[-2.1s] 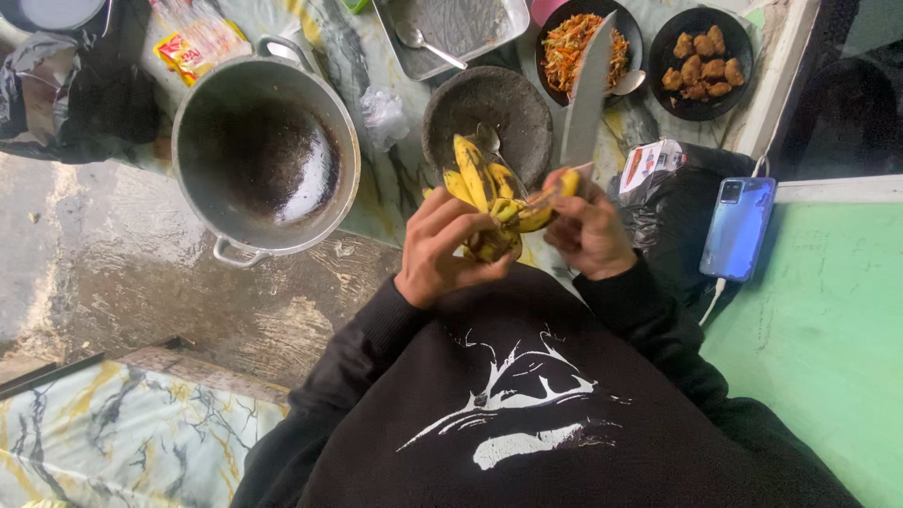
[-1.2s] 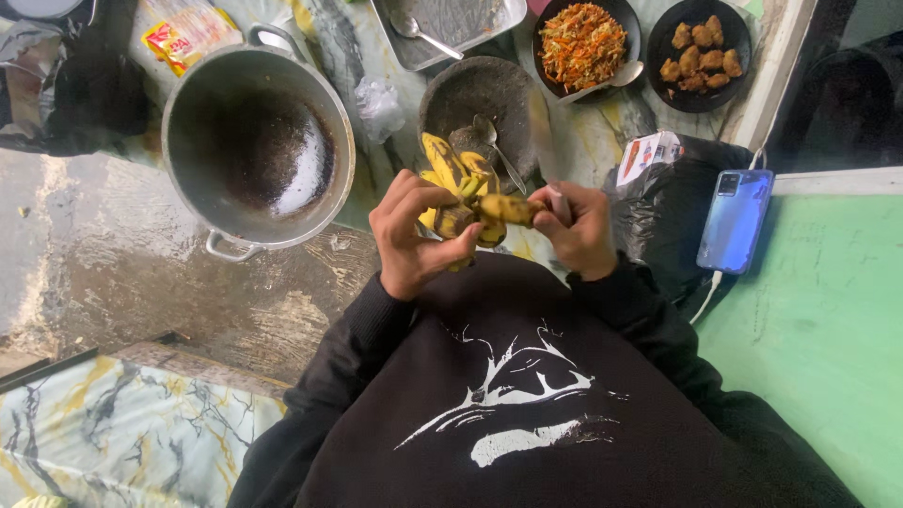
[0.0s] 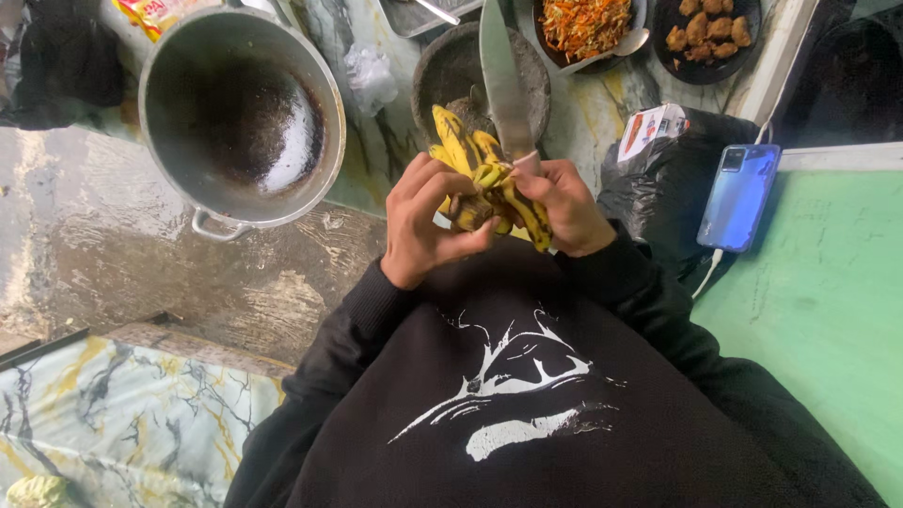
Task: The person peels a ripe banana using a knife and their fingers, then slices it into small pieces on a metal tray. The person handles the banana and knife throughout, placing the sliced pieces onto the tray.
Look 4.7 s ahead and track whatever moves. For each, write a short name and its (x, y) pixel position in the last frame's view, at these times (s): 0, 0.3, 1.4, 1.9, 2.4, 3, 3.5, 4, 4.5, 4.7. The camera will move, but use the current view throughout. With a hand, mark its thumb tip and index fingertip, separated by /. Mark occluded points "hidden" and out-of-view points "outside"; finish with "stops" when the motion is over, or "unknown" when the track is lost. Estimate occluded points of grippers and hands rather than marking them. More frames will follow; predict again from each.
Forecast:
bunch of small bananas: (470, 172) (473, 179) (476, 208) (479, 222) (477, 220) (478, 225) (478, 221) (459, 194) (429, 177) (418, 176)
single small banana: (529, 217) (540, 221) (547, 224) (546, 242) (546, 247) (549, 255) (552, 260) (528, 224) (519, 162) (514, 166)
kitchen knife with pink handle: (506, 92) (510, 100) (509, 137) (524, 178) (516, 195) (517, 213) (509, 216) (496, 154) (531, 87) (510, 85)
left hand: (491, 218)/(468, 188) (492, 229)/(468, 198) (471, 232)/(452, 202) (467, 222)/(454, 201) (469, 225)/(456, 201) (469, 222)/(454, 201) (466, 215)/(455, 196) (455, 206)/(436, 186) (436, 189)/(409, 170) (423, 180)/(394, 162)
right hand: (522, 173)/(502, 190) (533, 187)/(507, 197) (546, 224)/(524, 221) (562, 237)/(535, 227) (559, 242)/(531, 238) (560, 258)/(537, 262) (561, 261)/(537, 262) (547, 226)/(517, 211) (531, 168)/(501, 159) (527, 169)/(499, 163)

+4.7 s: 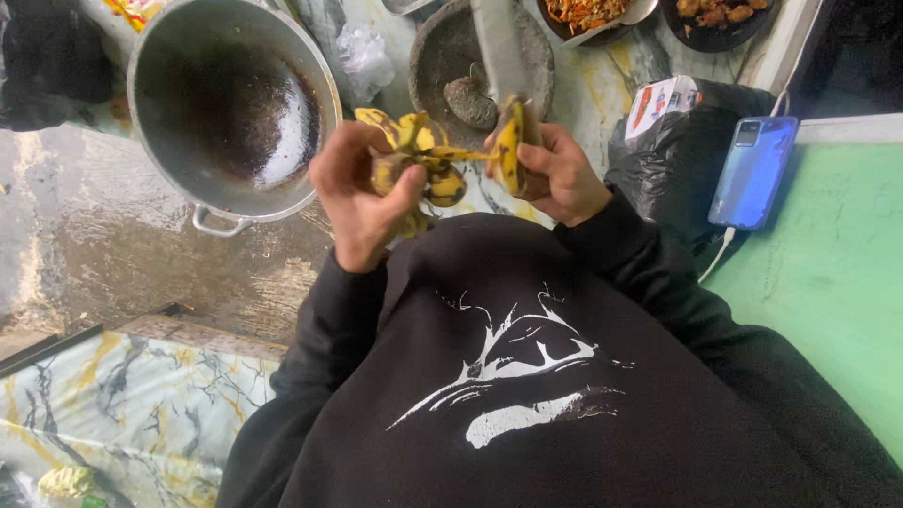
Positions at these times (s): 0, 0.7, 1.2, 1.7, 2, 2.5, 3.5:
bunch of small bananas: (409, 162) (327, 140) (394, 150) (384, 124) (378, 121) (373, 121) (384, 128)
single small banana: (511, 145) (603, 204) (587, 192) (574, 182) (556, 184) (546, 189) (537, 191)
kitchen knife with pink handle: (502, 59) (596, 120) (571, 107) (553, 98) (531, 99) (513, 115) (500, 119)
left hand: (415, 166)/(384, 149) (307, 129)/(279, 128) (398, 166)/(380, 154) (390, 163)/(376, 143) (391, 164)/(398, 144) (399, 159)/(393, 160) (405, 158)/(405, 149)
right hand: (524, 148)/(495, 143) (632, 201)/(584, 181) (609, 194)/(572, 192) (594, 184)/(559, 173) (570, 188)/(542, 175) (559, 195)/(538, 189) (548, 196)/(530, 191)

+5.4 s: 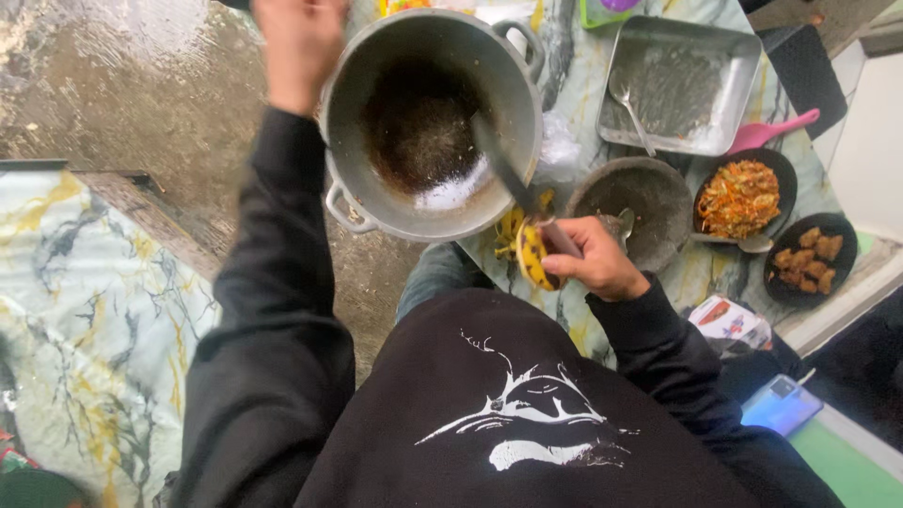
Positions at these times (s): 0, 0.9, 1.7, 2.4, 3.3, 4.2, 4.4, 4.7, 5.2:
single small banana: (535, 254) (528, 205) (472, 186) (470, 191) (473, 197) (490, 197) (494, 204) (497, 210) (490, 195)
kitchen knife with pink handle: (509, 176) (523, 118) (524, 177) (496, 208) (517, 221) (536, 217) (544, 214) (550, 211) (542, 231)
left hand: (344, 29)/(357, 10) (514, 218)/(521, 181) (474, 206)/(464, 168) (483, 223)/(453, 169) (480, 218)/(458, 173) (479, 205)/(482, 157) (478, 209)/(488, 153) (475, 226)/(493, 159) (478, 209)/(481, 143)
right hand: (548, 262)/(535, 253) (538, 216)/(527, 196) (580, 231)/(525, 170) (541, 245)/(516, 192) (549, 244)/(514, 205) (561, 234)/(531, 202) (567, 229)/(537, 195) (571, 227)/(541, 192) (576, 252)/(554, 178)

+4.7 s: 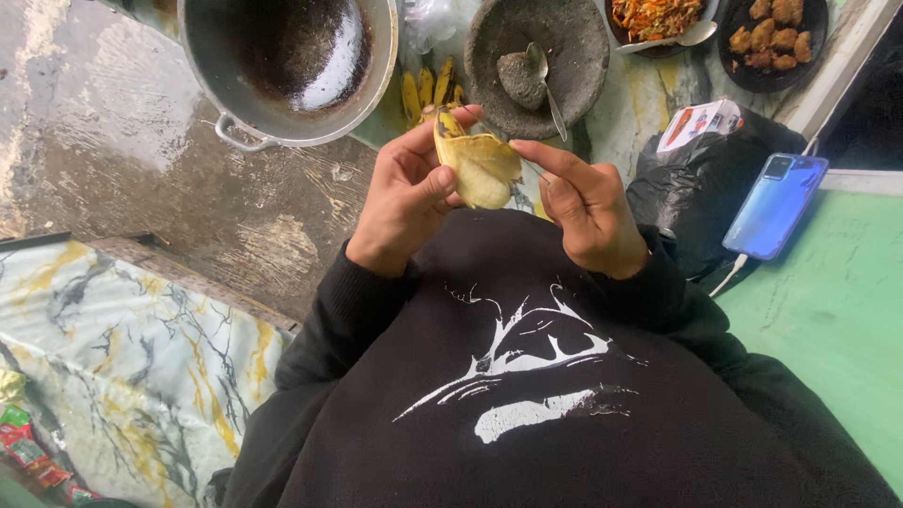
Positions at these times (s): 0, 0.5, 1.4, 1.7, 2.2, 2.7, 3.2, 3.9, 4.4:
single small banana: (473, 161) (466, 148) (472, 152) (471, 146) (471, 146) (470, 159) (467, 160) (477, 201) (477, 214)
kitchen knife with pink handle: (526, 162) (518, 183) (515, 168) (518, 173) (514, 151) (508, 152) (486, 172) (505, 154) (543, 145)
banana peel: hidden hidden hidden hidden hidden hidden hidden (482, 167) (499, 156)
left hand: (450, 172)/(470, 112) (454, 158)/(458, 96) (453, 160)/(472, 94) (455, 156)/(469, 89) (456, 159)/(472, 85) (448, 168)/(480, 99) (482, 180)/(471, 86) (477, 245)/(500, 136) (467, 255)/(503, 158)
right hand: (547, 178)/(517, 144) (552, 201)/(530, 129) (554, 195)/(512, 161) (558, 202)/(516, 146) (558, 186)/(521, 149) (551, 189)/(519, 156) (531, 193)/(499, 165) (543, 176)/(516, 148) (566, 157)/(533, 126)

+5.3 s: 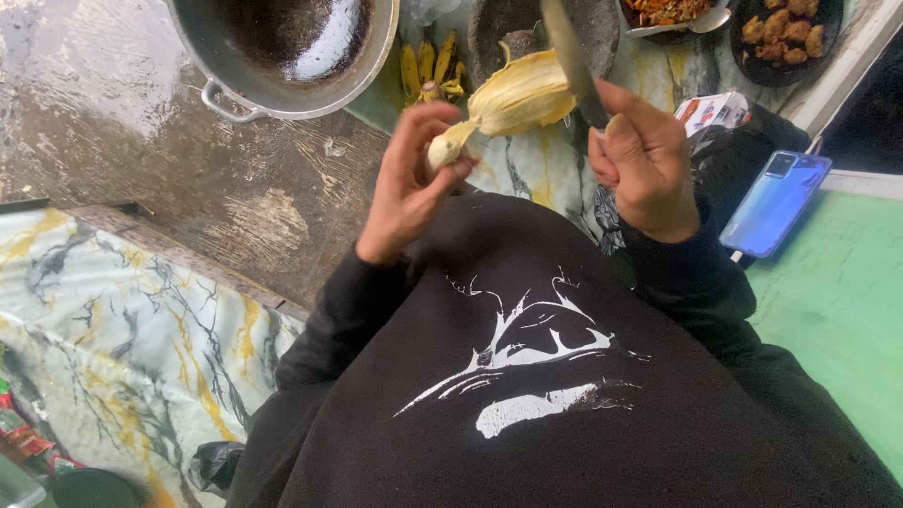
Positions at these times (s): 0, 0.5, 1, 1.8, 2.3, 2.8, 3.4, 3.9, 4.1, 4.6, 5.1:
single small banana: (449, 145) (374, 118) (370, 107) (396, 129) (420, 129) (468, 143) (475, 143) (444, 120) (421, 109) (401, 103) (407, 108)
kitchen knife with pink handle: (574, 68) (576, 71) (550, 75) (504, 128) (520, 150) (538, 104) (551, 100) (566, 107) (555, 105) (558, 108) (529, 135)
banana peel: (522, 93) (518, 92) (551, 110) (486, 136) (503, 135) (516, 130) stops
left hand: (465, 170)/(453, 122) (377, 129)/(374, 94) (343, 105)/(360, 74) (373, 111)/(385, 105) (401, 117)/(410, 100) (455, 139)/(462, 112) (468, 145)/(466, 116) (426, 121)/(426, 91) (397, 108)/(397, 79) (377, 102)/(377, 78) (383, 106)/(385, 81)
right hand: (611, 117)/(574, 80) (610, 119)/(571, 89) (607, 132)/(574, 101) (521, 146)/(506, 129) (526, 162)/(535, 139) (502, 178)/(507, 145) (507, 164)/(515, 160) (529, 169)/(539, 165) (535, 171)/(546, 167) (534, 157)/(542, 153) (537, 171)/(525, 139)

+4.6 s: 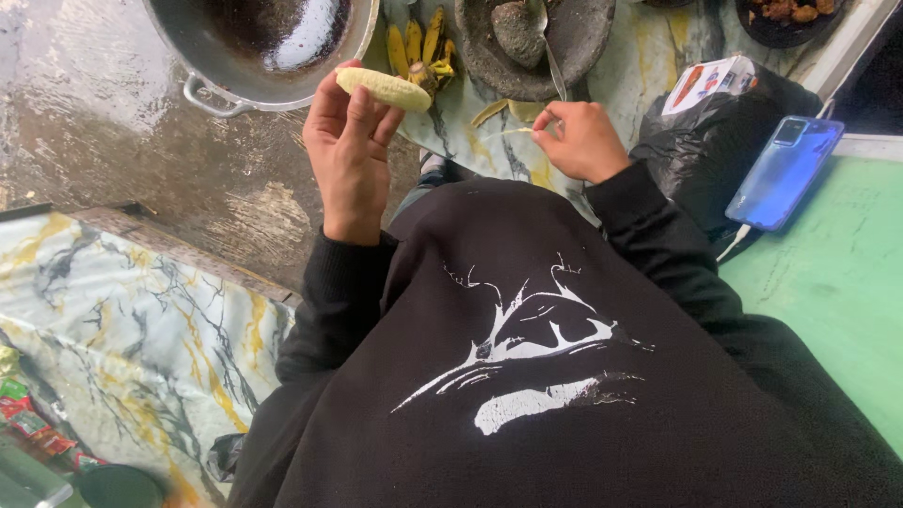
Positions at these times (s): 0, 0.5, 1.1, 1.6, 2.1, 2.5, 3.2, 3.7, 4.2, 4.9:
single small banana: (384, 89) (391, 93) (397, 97) (398, 99) (401, 97) (399, 98) (416, 112) (464, 113) (483, 107) (470, 126)
kitchen knife with pink handle: (556, 79) (528, 109) (503, 135) (519, 138) (524, 134) (510, 130) (510, 131) (558, 138) (547, 131) (545, 136)
left hand: (357, 90)/(356, 64) (366, 93)/(366, 66) (375, 93)/(375, 69) (378, 96)/(378, 71) (381, 95)/(380, 70) (380, 96)/(380, 73) (406, 106)/(406, 88) (465, 113)/(459, 101) (480, 109)/(470, 99) (460, 114)/(466, 113)
right hand: (533, 134)/(541, 129) (538, 147)/(525, 114) (537, 165)/(528, 112) (549, 168)/(542, 131) (527, 156)/(516, 123) (544, 158)/(538, 111) (538, 164)/(528, 111) (579, 174)/(587, 143) (570, 159)/(583, 115) (571, 158)/(581, 118)

